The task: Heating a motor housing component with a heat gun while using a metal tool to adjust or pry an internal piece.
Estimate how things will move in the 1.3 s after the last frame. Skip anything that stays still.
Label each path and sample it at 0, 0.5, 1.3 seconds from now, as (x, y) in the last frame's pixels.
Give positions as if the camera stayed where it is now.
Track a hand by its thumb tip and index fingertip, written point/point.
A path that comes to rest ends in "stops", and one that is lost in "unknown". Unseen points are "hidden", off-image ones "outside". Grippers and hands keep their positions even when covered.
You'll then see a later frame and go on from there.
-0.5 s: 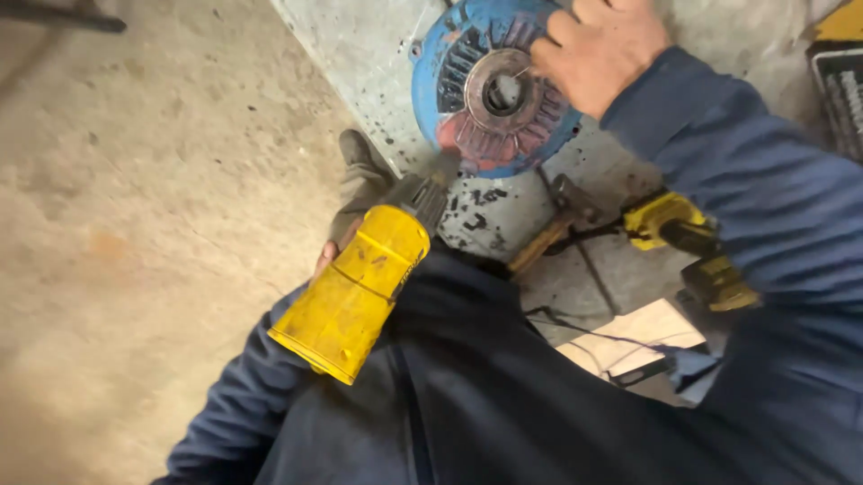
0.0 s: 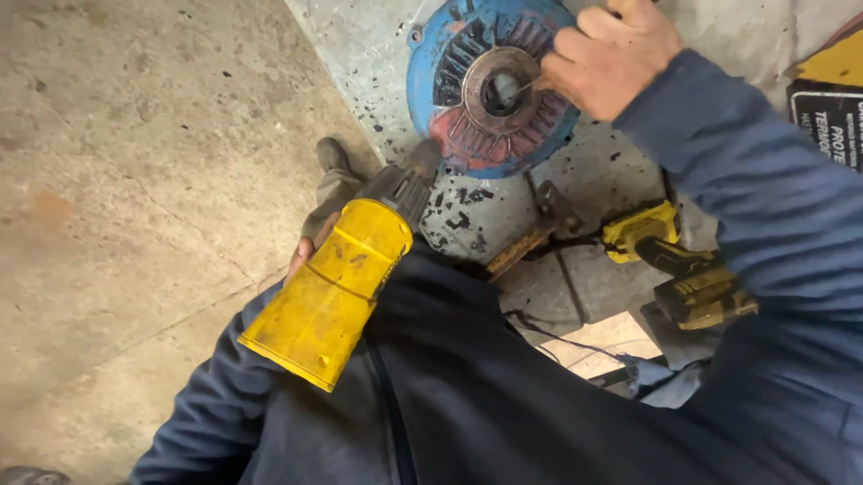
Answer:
yellow heat gun: (347, 269) (340, 285) (351, 290)
thin metal pick tool with dark handle: (537, 79) (501, 79) (535, 33)
left hand: (304, 241)/(343, 216) (297, 259)/(333, 231) (310, 253)/(350, 219)
right hand: (547, 74)/(571, 64) (515, 71)/(525, 60) (535, 78)/(542, 71)

